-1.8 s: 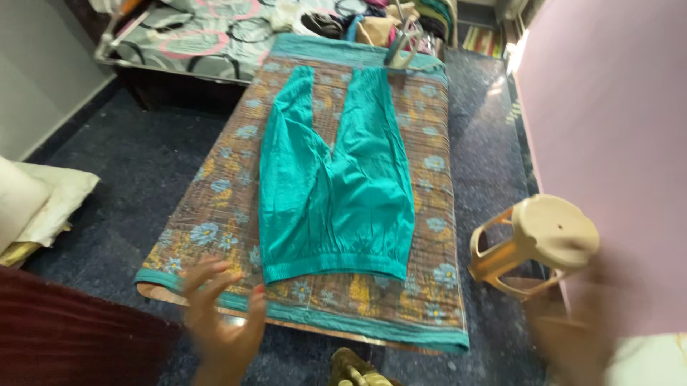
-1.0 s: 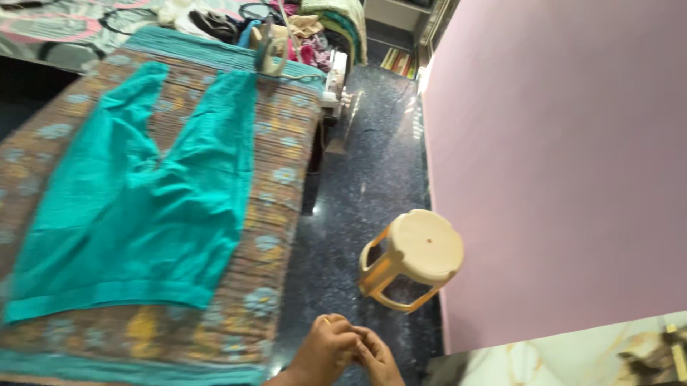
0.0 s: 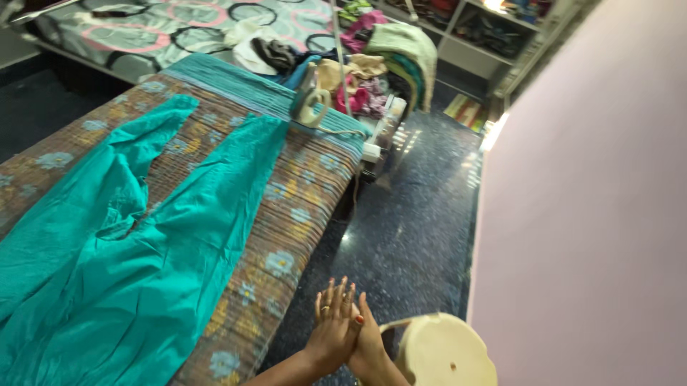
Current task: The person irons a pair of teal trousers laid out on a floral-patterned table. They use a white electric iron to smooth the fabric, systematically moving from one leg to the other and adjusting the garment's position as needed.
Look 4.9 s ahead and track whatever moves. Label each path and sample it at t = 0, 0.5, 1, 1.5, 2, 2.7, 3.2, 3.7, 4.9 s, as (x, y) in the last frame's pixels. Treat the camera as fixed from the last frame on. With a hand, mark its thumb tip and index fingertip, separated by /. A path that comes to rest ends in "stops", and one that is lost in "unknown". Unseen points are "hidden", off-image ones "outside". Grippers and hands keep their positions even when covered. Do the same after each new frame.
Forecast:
teal trousers: (129, 241) (129, 241) (129, 241) (192, 199) (182, 226) (172, 239) (171, 254) stops
white electric iron: (310, 101) (310, 101) (310, 101) (359, 35) outside (297, 101) (287, 109) (298, 113) (284, 66)
left hand: (363, 320)/(351, 286) (342, 226)/(344, 219) (337, 143)/(335, 141) (327, 134)/(326, 131) (329, 187)/(324, 183) (306, 207)/(300, 202) (303, 202)/(287, 196) (258, 182)/(252, 171) (287, 157)/(265, 150)
right hand: (364, 296)/(332, 290) (393, 191)/(379, 188) (374, 114)/(375, 105) (365, 113)/(360, 105) (366, 78)/(361, 72) (306, 142)/(289, 133) (292, 144)/(275, 133) (309, 153)/(288, 151) (315, 125)/(308, 110)

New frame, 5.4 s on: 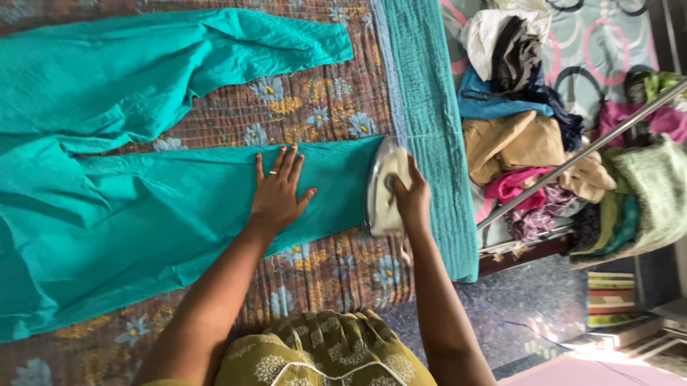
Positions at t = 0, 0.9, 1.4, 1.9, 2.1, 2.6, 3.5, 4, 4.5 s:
teal trousers: (75, 163) (75, 163) (95, 179) (95, 174) (88, 175) (69, 184) stops
white electric iron: (388, 187) (342, 202) (324, 228) (305, 193) (298, 179) (247, 256) (320, 230) (381, 183) (388, 191)
left hand: (312, 190)/(299, 156) (220, 239)/(214, 242) (160, 285)/(165, 291) (155, 299)/(158, 302) (155, 304)/(157, 305) (197, 233)/(185, 215) (253, 207)/(232, 182) stops
right hand: (394, 179)/(410, 154) (342, 201)/(334, 169) (334, 233)/(316, 212) (306, 195)/(291, 172) (294, 177)/(280, 141) (239, 256)/(230, 221) (319, 234)/(314, 198) (385, 171)/(389, 143) (394, 181)/(397, 155)

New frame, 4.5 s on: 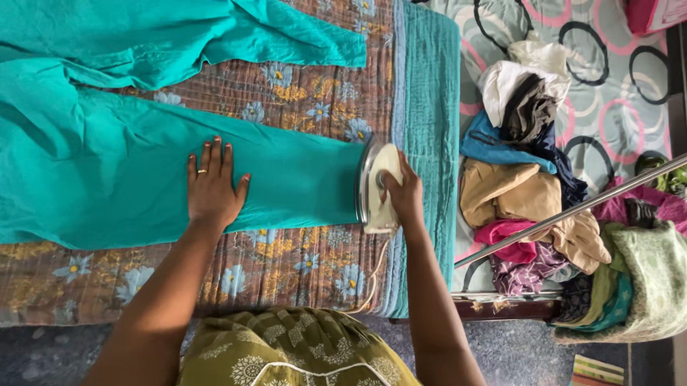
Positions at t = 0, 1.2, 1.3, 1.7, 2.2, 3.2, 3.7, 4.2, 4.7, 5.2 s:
teal trousers: (81, 96) (164, 107) (170, 111) (164, 113) (197, 118) (121, 147) (167, 147) (167, 143) (166, 141) (149, 140)
white electric iron: (378, 184) (504, 296) (515, 298) (454, 247) (325, 214) (247, 223) (211, 236) (298, 207) (280, 224) (282, 210)
left hand: (245, 175)/(227, 143) (441, 220)/(448, 206) (461, 233)/(465, 211) (265, 179)/(252, 158) (34, 198)/(19, 207) outside/(0, 164) (182, 143)/(175, 142) (176, 132)/(174, 130) (174, 132)/(174, 130) (159, 140)/(152, 133)
right hand: (385, 175)/(393, 152) (515, 301)/(538, 283) (529, 302)/(552, 283) (467, 250)/(490, 222) (335, 214)/(350, 178) (242, 227)/(261, 190) (209, 246)/(216, 207) (298, 203)/(310, 173) (284, 226)/(297, 201) (284, 214)/(289, 179)

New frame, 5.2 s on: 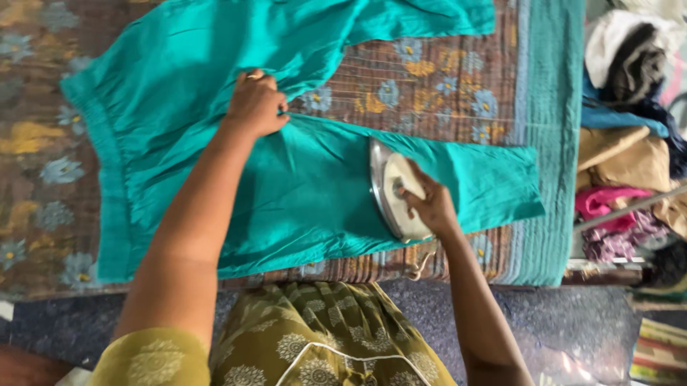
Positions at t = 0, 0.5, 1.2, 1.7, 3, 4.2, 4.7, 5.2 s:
teal trousers: (279, 120) (275, 114) (274, 111) stops
white electric iron: (399, 191) (336, 167) (311, 222) (330, 219) (341, 212) (400, 167) (394, 191) (454, 182)
left hand: (285, 120)/(279, 113) (278, 104)/(278, 103) (276, 98)/(276, 100) (268, 97)/(266, 97) (268, 195)/(267, 194) (276, 196)/(264, 167) (330, 210)/(320, 177) (336, 213)/(324, 177)
right hand: (403, 195)/(407, 161) (336, 168)/(333, 131) (310, 236)/(298, 200) (335, 228)/(341, 193) (352, 227)/(341, 201) (401, 161)/(414, 136) (396, 188)/(409, 163) (454, 178)/(469, 153)

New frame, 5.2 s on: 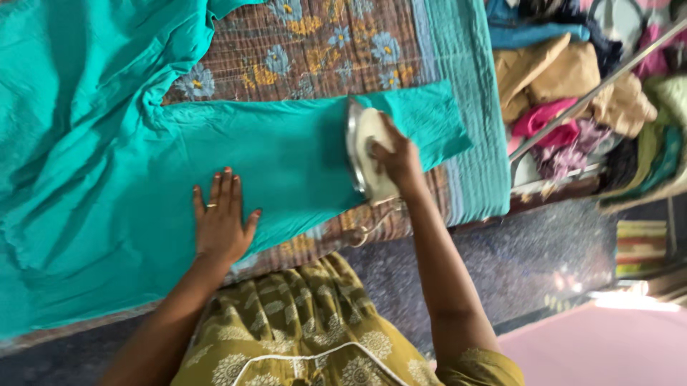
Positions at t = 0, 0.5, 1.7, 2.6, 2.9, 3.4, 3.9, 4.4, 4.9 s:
teal trousers: (156, 116) (156, 116) (184, 103) (134, 111) (132, 105) (135, 108) (141, 108) (132, 111) (117, 113)
white electric iron: (370, 150) (436, 126) (100, 235) (141, 178) (111, 224) (115, 250) (84, 249) (156, 272) (157, 187)
left hand: (256, 211)/(233, 177) (243, 201)/(225, 168) (41, 170)/(31, 183) (5, 258)/(22, 246) (19, 258)/outside outside outside outside outside
right hand: (368, 146)/(379, 116) (447, 116)/(454, 91) (95, 244)/(92, 201) (140, 178)/(131, 143) (116, 235)/(103, 203) (118, 264)/(113, 238) (88, 261)/(75, 234) (183, 285)/(165, 268) (154, 190)/(142, 151)

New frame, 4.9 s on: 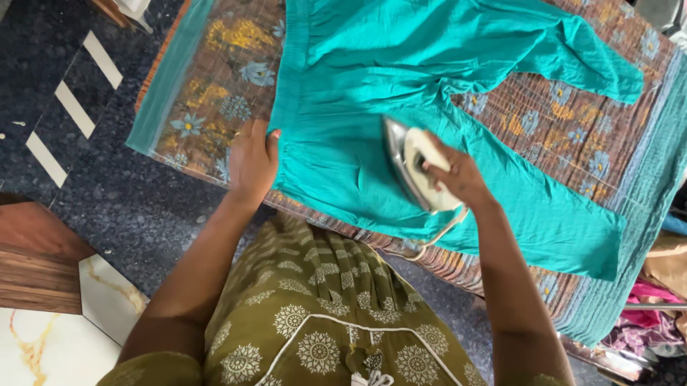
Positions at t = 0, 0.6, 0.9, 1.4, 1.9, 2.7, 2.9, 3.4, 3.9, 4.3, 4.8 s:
teal trousers: (438, 102) (439, 104) (443, 101) (437, 112) (437, 112) (437, 112) (437, 112) (437, 112) (437, 112) (426, 107) (419, 113)
white electric iron: (421, 166) (420, 165) (492, 158) (378, 209) (384, 166) (489, 227) (536, 236) (472, 211) (528, 214) (506, 200) (483, 183)
left hand: (278, 131)/(268, 127) (271, 141)/(261, 133) (275, 141)/(262, 131) (312, 145)/(316, 135) (300, 140)/(305, 119) (297, 146)/(293, 117) (318, 150)/(310, 118) (416, 182)/(419, 150) (426, 144)/(434, 125) (436, 120)/(428, 110) (431, 110)/(423, 106)
right hand: (425, 169)/(428, 135) (429, 169)/(431, 138) (503, 152)/(516, 127) (390, 225)/(384, 193) (386, 170)/(392, 136) (492, 227)/(522, 211) (552, 232)/(576, 220) (469, 210)/(487, 184) (535, 212)/(545, 189) (509, 194)/(526, 171) (483, 181)/(494, 154)

